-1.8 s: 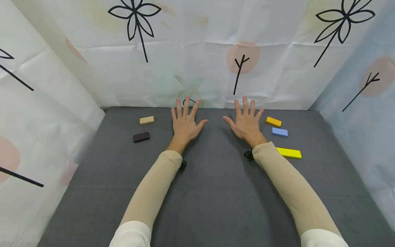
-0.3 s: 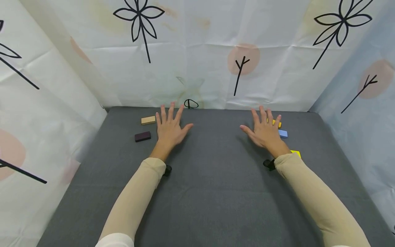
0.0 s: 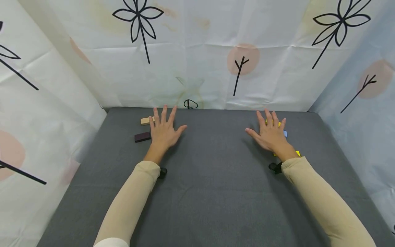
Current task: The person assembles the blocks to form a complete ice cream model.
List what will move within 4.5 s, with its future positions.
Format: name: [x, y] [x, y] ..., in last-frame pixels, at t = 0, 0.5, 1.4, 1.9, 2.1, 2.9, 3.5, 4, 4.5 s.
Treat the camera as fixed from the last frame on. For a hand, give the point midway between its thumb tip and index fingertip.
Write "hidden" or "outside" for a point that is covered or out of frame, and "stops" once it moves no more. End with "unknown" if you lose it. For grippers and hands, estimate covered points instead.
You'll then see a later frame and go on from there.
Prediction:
dark purple block: [143, 137] [143, 137] [143, 137] [143, 137] [143, 137] [143, 136] [148, 135] [153, 133] [161, 132]
long yellow block: [297, 153] [297, 153] [297, 153] [297, 153] [297, 153] [286, 150] [284, 150] [275, 148] [268, 148]
left hand: [180, 115] [169, 117] [147, 122] [141, 129] [139, 132] [136, 135] [140, 134] [146, 133] [154, 131]
right hand: [252, 120] [265, 126] [281, 139] [284, 145] [284, 147] [287, 151] [283, 150] [275, 148] [267, 148]

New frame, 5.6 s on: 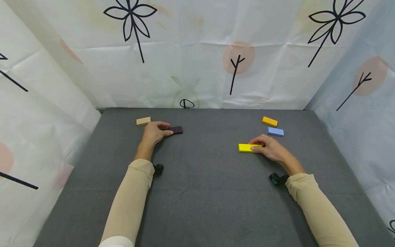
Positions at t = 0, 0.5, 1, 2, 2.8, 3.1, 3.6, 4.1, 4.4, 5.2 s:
dark purple block: [175, 130] [185, 130] [194, 129] [207, 129] [213, 128] [214, 128] stops
long yellow block: [251, 148] [246, 148] [239, 148] [230, 147] [227, 148] [226, 149] [224, 150] [219, 149] stops
left hand: [170, 129] [180, 128] [189, 127] [203, 126] [209, 126] stops
right hand: [250, 147] [245, 147] [238, 147] [229, 145] [227, 146] [226, 147] [224, 149] [221, 150] [222, 145] [222, 127]

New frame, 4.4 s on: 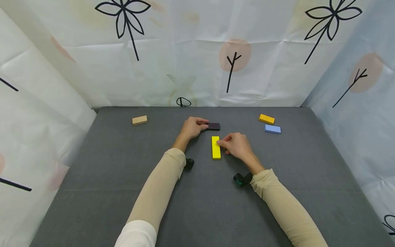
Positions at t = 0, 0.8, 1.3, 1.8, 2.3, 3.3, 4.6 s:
dark purple block: [213, 126] [214, 126] [215, 128] [216, 131] [216, 133] stops
left hand: [207, 124] [208, 124] [209, 126] [210, 129] [210, 130] [210, 132] [219, 141]
right hand: [219, 143] [218, 125] [220, 127] [220, 130] [220, 131] [220, 133] [243, 121]

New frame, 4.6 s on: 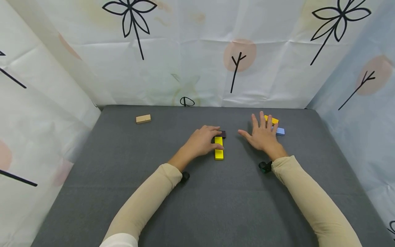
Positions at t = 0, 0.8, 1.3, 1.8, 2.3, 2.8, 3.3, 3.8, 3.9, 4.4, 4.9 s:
light blue block: [280, 131] [280, 131] [280, 131] [280, 131] [280, 131] [275, 131] [270, 130] [262, 129] [261, 129] [251, 129] [241, 129]
left hand: [222, 141] [223, 148] stops
right hand: [246, 122] [268, 120] [275, 119] [279, 120] [285, 124] [283, 129] [277, 129] [270, 128] [268, 128] [259, 128] [248, 128]

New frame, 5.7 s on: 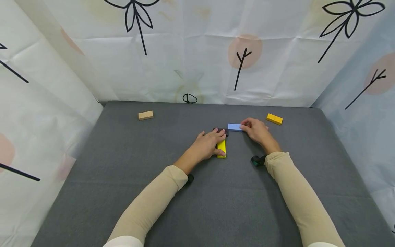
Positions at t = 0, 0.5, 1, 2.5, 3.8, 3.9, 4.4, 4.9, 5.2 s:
light blue block: [235, 128] [235, 127] [233, 126] [220, 125] stops
right hand: [242, 125] [241, 125] [238, 124] [225, 124] [246, 114] [249, 114] [259, 113] [271, 113] [278, 113]

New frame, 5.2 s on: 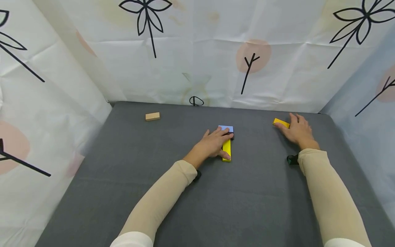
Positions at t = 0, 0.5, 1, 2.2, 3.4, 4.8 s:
short orange-yellow block: [281, 123] [281, 123] [281, 124] [265, 124] [249, 124] [234, 123]
right hand: [285, 117] [289, 121] [290, 123] [272, 122] [255, 122] [239, 120]

